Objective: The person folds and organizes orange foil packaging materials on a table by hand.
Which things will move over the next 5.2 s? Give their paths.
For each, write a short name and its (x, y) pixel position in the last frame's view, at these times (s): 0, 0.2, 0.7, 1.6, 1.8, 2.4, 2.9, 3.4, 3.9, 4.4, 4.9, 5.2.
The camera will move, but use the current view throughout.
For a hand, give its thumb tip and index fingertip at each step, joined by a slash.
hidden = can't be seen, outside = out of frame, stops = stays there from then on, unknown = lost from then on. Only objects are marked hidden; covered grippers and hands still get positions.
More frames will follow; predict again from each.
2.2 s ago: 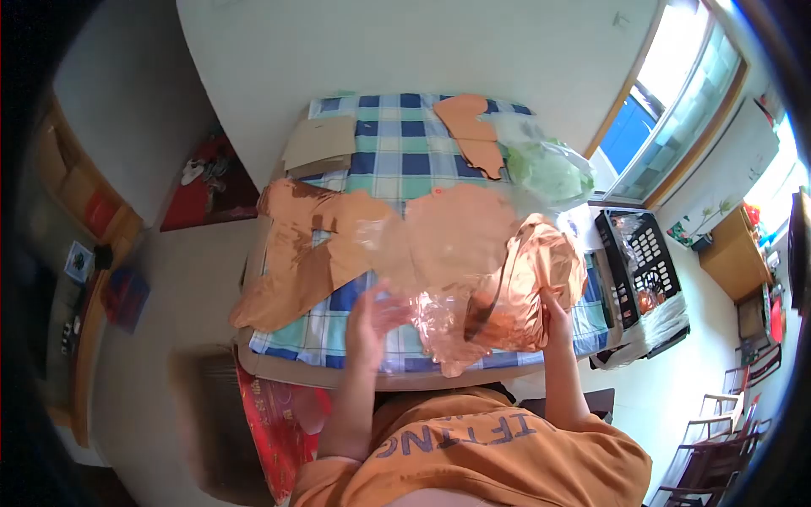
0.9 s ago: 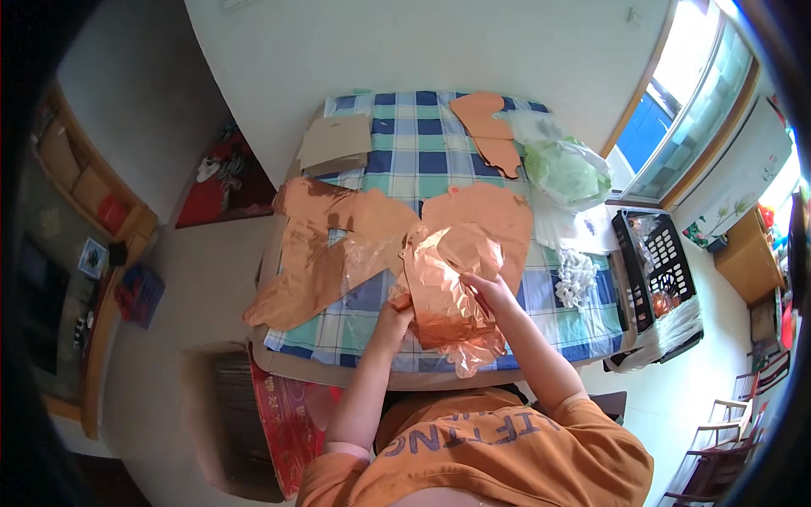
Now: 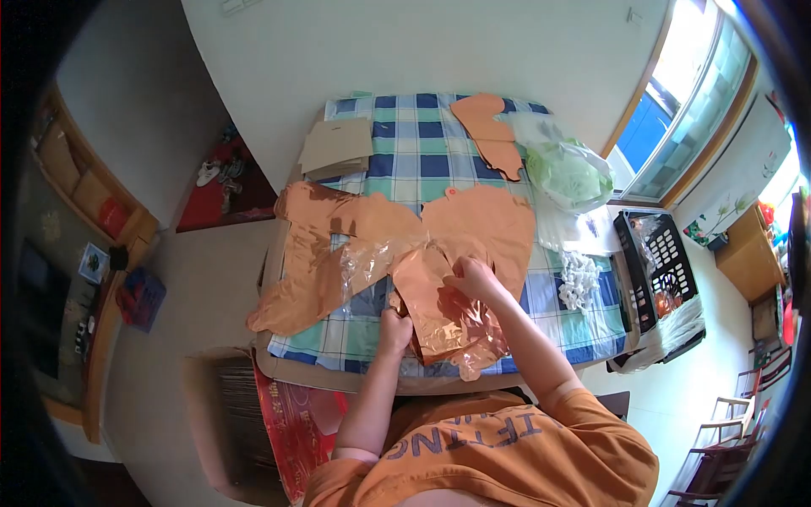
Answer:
stack of orange foil balloons: (440, 304) (439, 302) (451, 346) (452, 111) (444, 102) (411, 135) stops
clear plastic bag: (378, 273) (375, 271) (378, 275) (398, 281) (396, 282) (395, 286) (397, 282) (392, 290) (417, 311) (463, 354) (482, 372) (494, 349)
left hand: (415, 306)/(417, 307) (416, 304)/(418, 301) (421, 306)/(420, 296) (398, 295)/(424, 304) (408, 301)/(426, 307) (412, 306)/(427, 312) (412, 306)/(426, 311) (426, 320)/(421, 309) (374, 324)/(363, 322) (477, 387)/(454, 313) (475, 365)/(490, 353) (499, 357)/(504, 323)
right hand: (447, 282)/(457, 269) (442, 277)/(446, 269) (484, 404)/(464, 388) (453, 26)/(452, 27) (436, 29)/(440, 33) (432, 171)/(417, 162) (440, 162)/(431, 156) (437, 212)/(426, 198) (481, 309)/(485, 306) (468, 344)/(466, 323) (492, 343)/(489, 312) (480, 310)/(484, 302)

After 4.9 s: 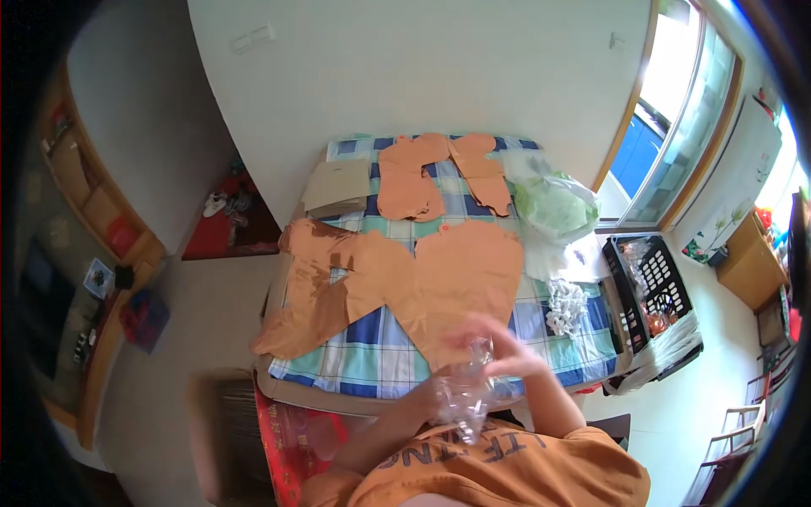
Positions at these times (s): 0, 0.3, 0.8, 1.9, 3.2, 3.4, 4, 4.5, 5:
clear plastic bag: (464, 390) (475, 369) (470, 368) (376, 319) hidden hidden hidden hidden hidden
single orange foil balloon: hidden hidden hidden hidden hidden hidden (409, 177) (434, 165) (462, 210)
left hand: (460, 386)/(475, 375) (479, 375)/(486, 346) (477, 381)/(486, 380) (376, 332)/(402, 346) (329, 254)/(317, 238) (376, 244)/(370, 229) (402, 215)/(402, 197) (403, 216)/(404, 205) (397, 231)/(396, 204)
right hand: (470, 361)/(466, 333) (461, 334)/(466, 327) (464, 358)/(442, 339) (366, 304)/(345, 287) (449, 444)/(474, 439) (471, 415)/(484, 419) (442, 220)/(434, 214) (453, 155)/(455, 156) (495, 245)/(493, 238)

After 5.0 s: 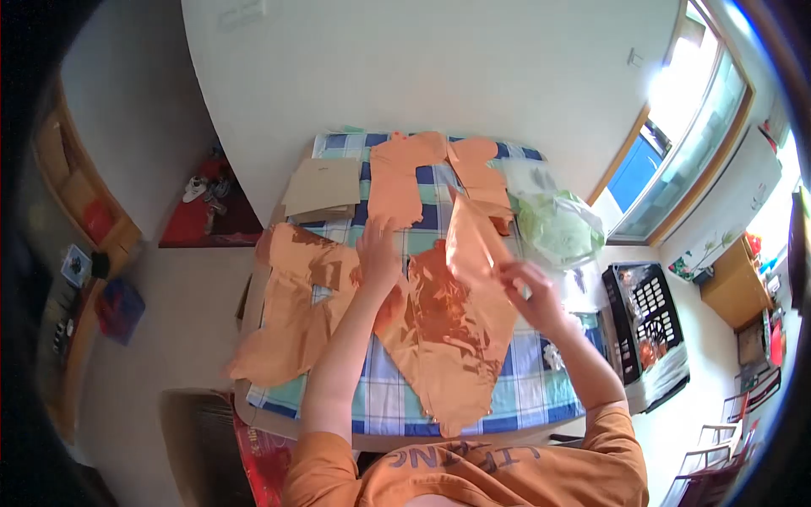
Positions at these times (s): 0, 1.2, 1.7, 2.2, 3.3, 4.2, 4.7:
single orange foil balloon: (474, 243) (467, 348) (468, 345) (464, 348) (457, 339) stops
left hand: (390, 250)/(391, 220) (439, 363)/(436, 341) (445, 371)/(450, 351) (436, 357)/(436, 340) (423, 326)/(421, 308) (415, 365)/(415, 355) (446, 392)/(448, 371)
right hand: (507, 285)/(506, 279) (506, 365)/(503, 350) (492, 354)/(492, 337) (493, 354)/(493, 337) unknown

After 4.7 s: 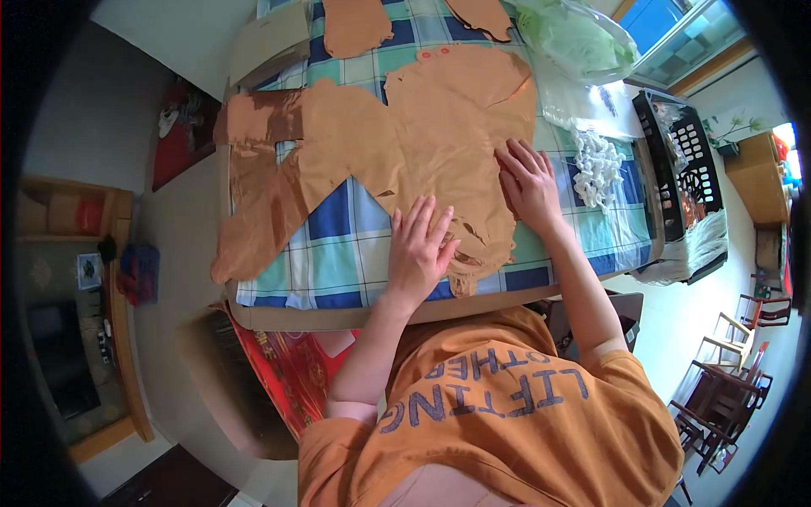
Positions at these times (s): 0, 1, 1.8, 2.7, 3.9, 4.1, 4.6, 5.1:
single orange foil balloon: (456, 165) (456, 165) (456, 165) (456, 165) (454, 160) (446, 158) (445, 147) (445, 141)
left hand: (453, 239)/(451, 210) (459, 272)/(457, 239) (459, 260)/(460, 242) (467, 269)/(470, 248) (389, 138)/(382, 132) (375, 97)/(369, 92) (385, 85)/(380, 78) (384, 69)/(383, 74)
right hand: (505, 171)/(502, 150) (505, 173)/(502, 150) (506, 173)/(503, 151) (506, 173)/(503, 150) (510, 133)/(506, 121) (500, 112)/(497, 105) (487, 111)/(482, 103) (472, 116)/(465, 97)

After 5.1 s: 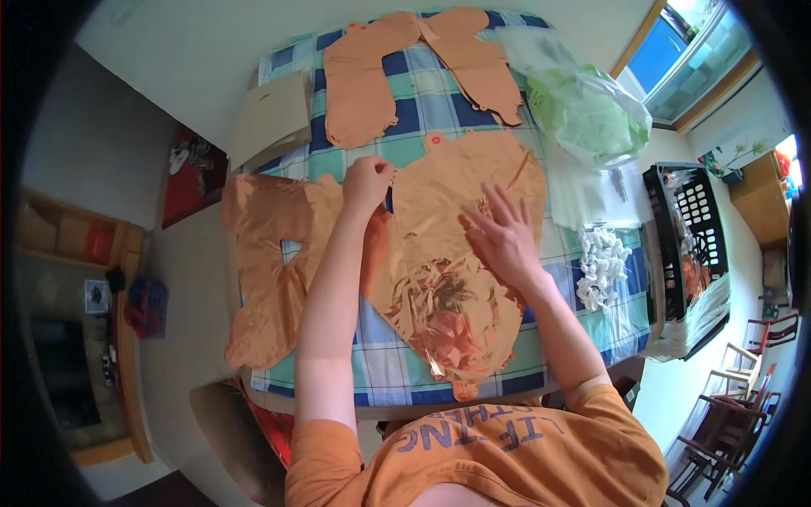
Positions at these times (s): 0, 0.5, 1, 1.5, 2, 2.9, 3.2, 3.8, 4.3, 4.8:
single orange foil balloon: (450, 247) (453, 252) (456, 264) (455, 271) (456, 271) (466, 286) (469, 296) (469, 289) stops
left hand: (387, 165)/(387, 169) (391, 172)/(388, 176) (382, 240)/(382, 247) (397, 239)/(400, 238) (404, 239)/(408, 235) (419, 350)/(423, 348) (443, 380)/(441, 369) (459, 383)/(464, 373) (462, 386)/(464, 378) (467, 384)/(466, 378)
right hand: (478, 231)/(471, 210) (458, 252)/(452, 220) (512, 247)/(511, 240) (496, 261)/(495, 254) (491, 260)/(489, 247) (510, 334)/(511, 332) (507, 349)/(512, 341) (496, 376)/(492, 362) stops

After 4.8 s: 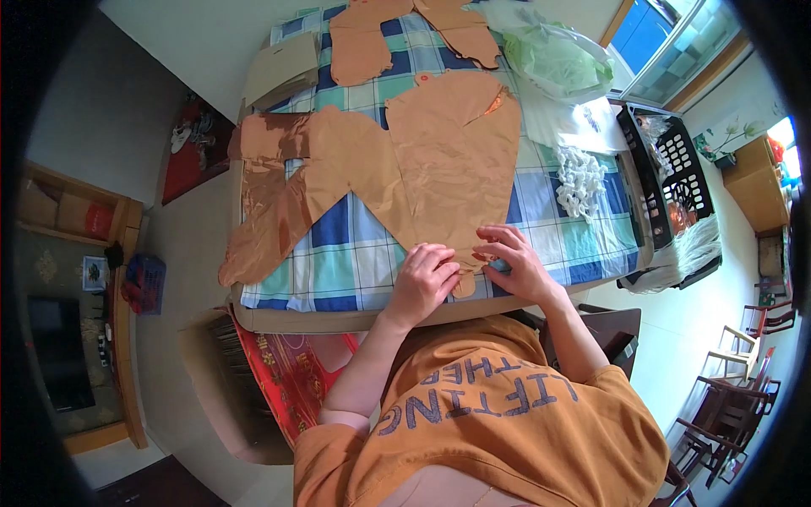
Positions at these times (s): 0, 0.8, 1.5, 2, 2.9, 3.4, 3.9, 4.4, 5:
left hand: (456, 278)/(455, 267) (424, 200)/(406, 170) (448, 218)/(443, 190) (448, 218)/(442, 193) (469, 176)/(471, 157) (461, 167)/(460, 148) (461, 170)/(459, 147) unknown
right hand: (488, 269)/(481, 251) (491, 172)/(491, 161) (504, 155)/(511, 143) (494, 149)/(487, 138) (476, 185)/(469, 162) (488, 142)/(490, 131) (465, 77)/(462, 77) (468, 134)/(457, 122) (495, 94)/(504, 94)

